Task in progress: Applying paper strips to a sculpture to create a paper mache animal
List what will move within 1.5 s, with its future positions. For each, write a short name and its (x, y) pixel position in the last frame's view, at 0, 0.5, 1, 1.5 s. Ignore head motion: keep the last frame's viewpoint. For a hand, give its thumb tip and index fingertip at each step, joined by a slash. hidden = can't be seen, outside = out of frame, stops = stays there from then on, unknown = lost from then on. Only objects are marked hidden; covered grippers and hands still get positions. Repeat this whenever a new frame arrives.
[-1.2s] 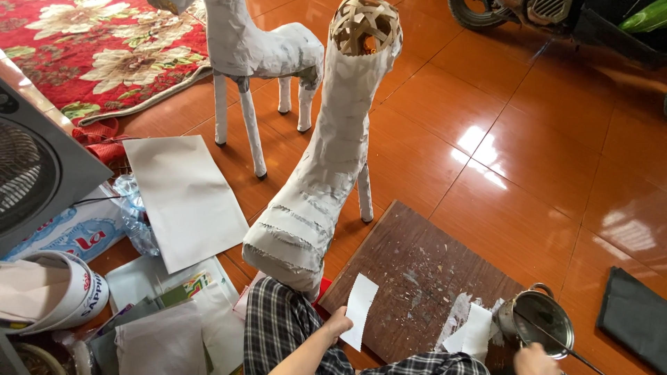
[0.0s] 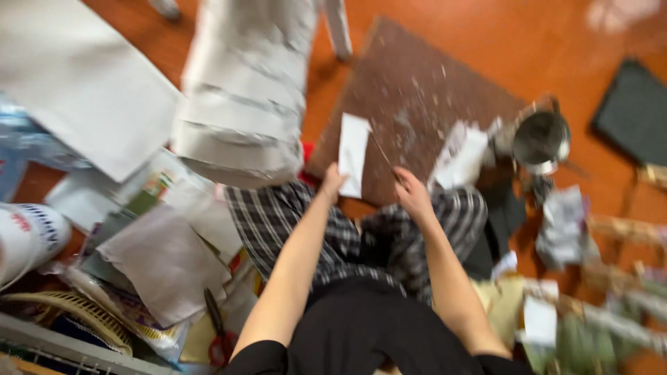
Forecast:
thin glue brush: (385, 156) (366, 145) (365, 139) (363, 133)
left hand: (355, 172)/(349, 164) (345, 167)/(340, 164) (345, 160)/(340, 158) (343, 162)/(341, 160)
right hand: (398, 185)/(397, 169) (377, 177)/(372, 163) (389, 234)/(380, 222) (375, 165)/(366, 149)

